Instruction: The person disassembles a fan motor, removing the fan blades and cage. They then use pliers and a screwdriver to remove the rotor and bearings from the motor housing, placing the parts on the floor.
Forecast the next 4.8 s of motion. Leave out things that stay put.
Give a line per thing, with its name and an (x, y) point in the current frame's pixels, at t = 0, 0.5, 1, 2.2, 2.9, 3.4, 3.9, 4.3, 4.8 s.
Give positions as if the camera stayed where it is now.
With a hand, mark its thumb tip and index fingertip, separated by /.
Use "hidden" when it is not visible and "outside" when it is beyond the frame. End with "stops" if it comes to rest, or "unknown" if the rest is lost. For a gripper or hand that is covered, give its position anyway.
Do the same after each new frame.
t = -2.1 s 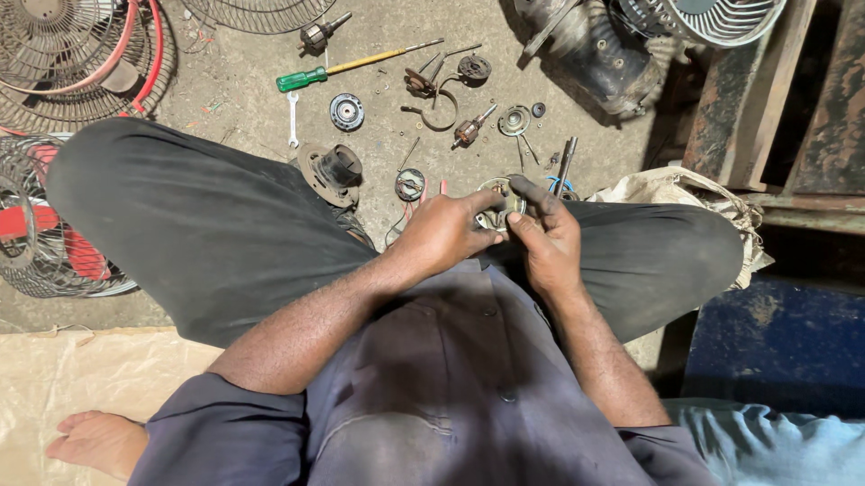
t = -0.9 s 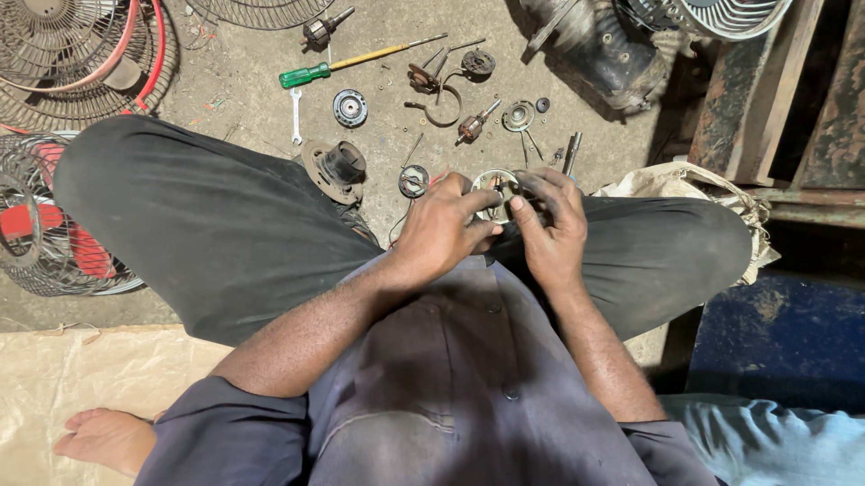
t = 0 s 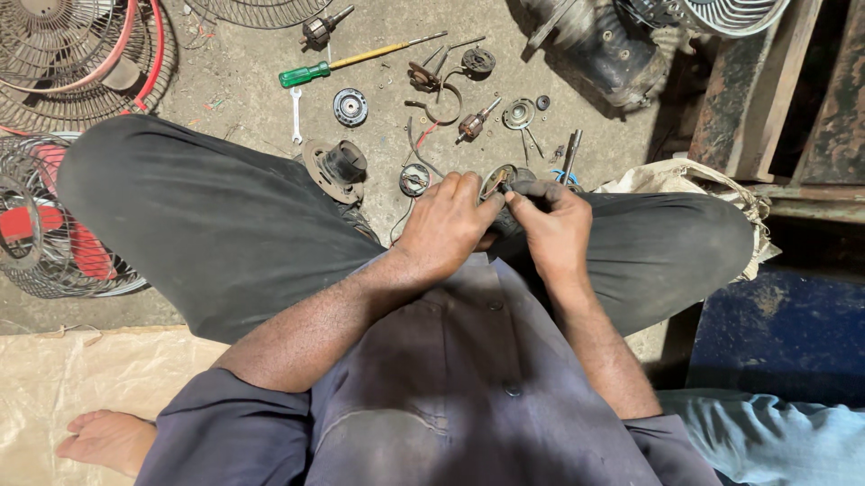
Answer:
round motor end cap with wires: (496, 185) (495, 185) (495, 185) (495, 179) (486, 214) (479, 242) (481, 246) (488, 235) (492, 227)
left hand: (490, 239)/(501, 193) (485, 225)/(500, 189) (483, 223)/(494, 191) (480, 217)/(491, 187) (485, 249)/(483, 213) (471, 270)/(482, 244) (467, 274)/(486, 248) (478, 267)/(488, 236) (481, 256)/(491, 221)
right hand: (512, 195)/(514, 187) (509, 196)/(510, 188) (505, 193)/(505, 188) (502, 187)/(504, 188) (496, 205)/(510, 191) (488, 236)/(490, 218) (491, 239)/(495, 223) (501, 250)/(494, 213) (496, 243)/(495, 202)

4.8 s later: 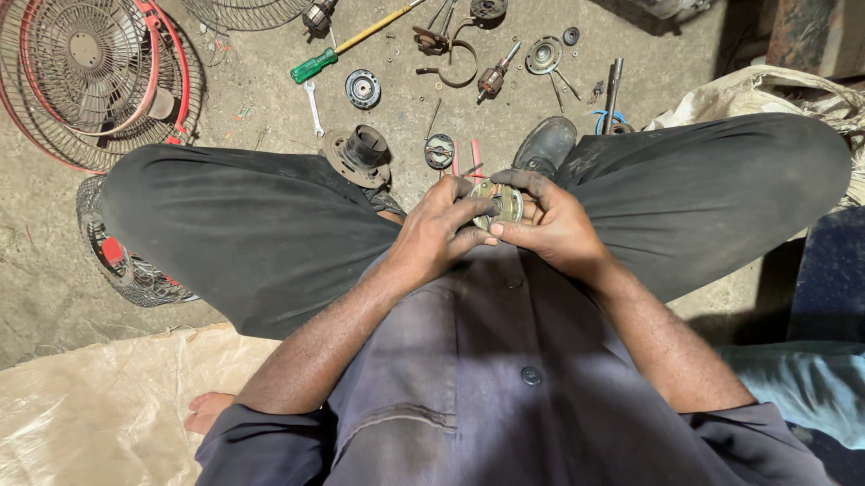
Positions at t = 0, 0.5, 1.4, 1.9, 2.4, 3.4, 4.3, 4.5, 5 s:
round motor end cap with wires: (495, 208) (495, 211) (730, 74) (704, 71) (684, 65) (600, 87) (572, 101) (574, 102) (608, 76)
copper-wound rotor with shaft: (491, 80) (491, 80) (491, 80) (491, 80) (491, 80) (507, 78) (530, 95) (528, 98) (551, 91)
left hand: (488, 240)/(492, 202) (485, 249)/(487, 215) (410, 68)/(409, 63) (430, 89)/(424, 84) (464, 74)/(454, 72) (520, 101)/(496, 47) (528, 124)/(527, 64) (526, 126)/(521, 72) (560, 120)/(539, 66)
right hand: (498, 226)/(495, 180) (492, 238)/(495, 188) (693, 98)/(761, 29) (681, 102)/(734, 43) (654, 99)/(711, 29) (588, 114)/(608, 53) (557, 130)/(572, 69) (558, 129)/(575, 67) (597, 109)/(616, 32)

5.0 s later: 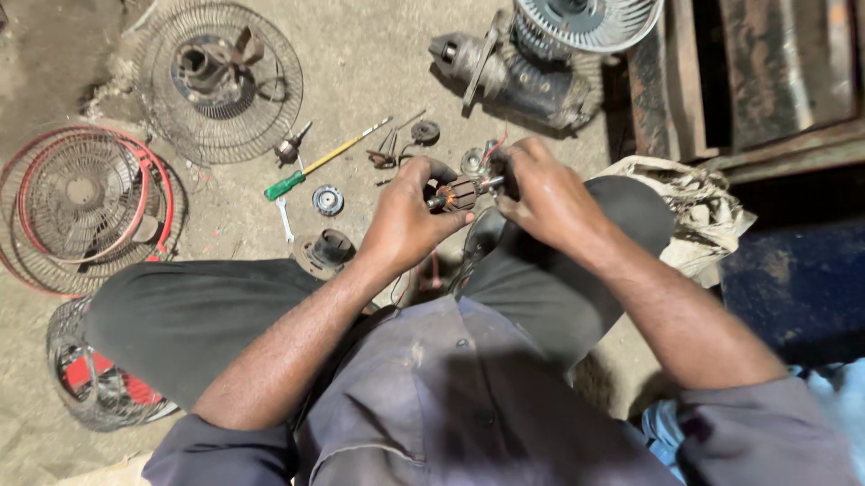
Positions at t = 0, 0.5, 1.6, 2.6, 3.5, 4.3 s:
round motor end cap with wires: (503, 178) (622, 155) (584, 165) (581, 172) (537, 246) (458, 308)
copper-wound rotor with shaft: (458, 194) (578, 170) (565, 176) (562, 178) (592, 258) (516, 311)
left hand: (471, 214)/(447, 177) (580, 200)/(571, 147) (554, 207)/(573, 156) (558, 209)/(565, 153) (528, 292)/(521, 232) (447, 354)/(438, 317)
right hand: (500, 202)/(501, 148) (625, 189)/(631, 120) (576, 199)/(592, 138) (575, 200)/(588, 139) (532, 278)/(546, 218) (473, 341)/(469, 279)

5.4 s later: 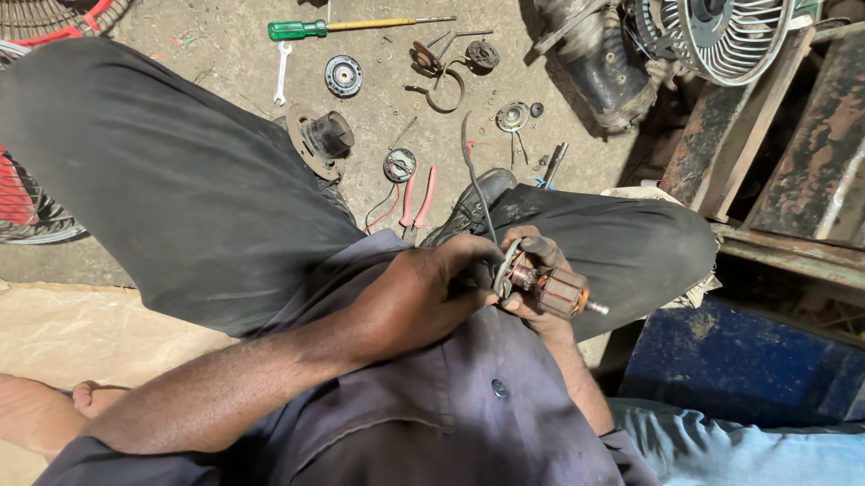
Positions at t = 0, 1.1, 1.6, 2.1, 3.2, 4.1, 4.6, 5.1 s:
round motor end cap with wires: (508, 267) (506, 269) (497, 261) (475, 242) (718, 144) (661, 142) (491, 186) (452, 231)
copper-wound rotor with shaft: (560, 293) (555, 296) (542, 292) (464, 256) hidden (481, 136) (527, 269) (524, 287)
left hand: (486, 300)/(492, 259) (486, 297)/(493, 260) (482, 286)/(488, 256) (486, 282)/(455, 244) (449, 132)/(441, 126) (502, 131)/(496, 130) (562, 300)/(559, 280) (526, 397)/(517, 371)
right hand: (499, 307)/(523, 243) (495, 309)/(519, 248) (484, 297)/(513, 242) (486, 279)/(481, 225) (689, 156)/(753, 127) (633, 161)/(685, 122) (487, 205)/(491, 164) (459, 262)/(452, 204)

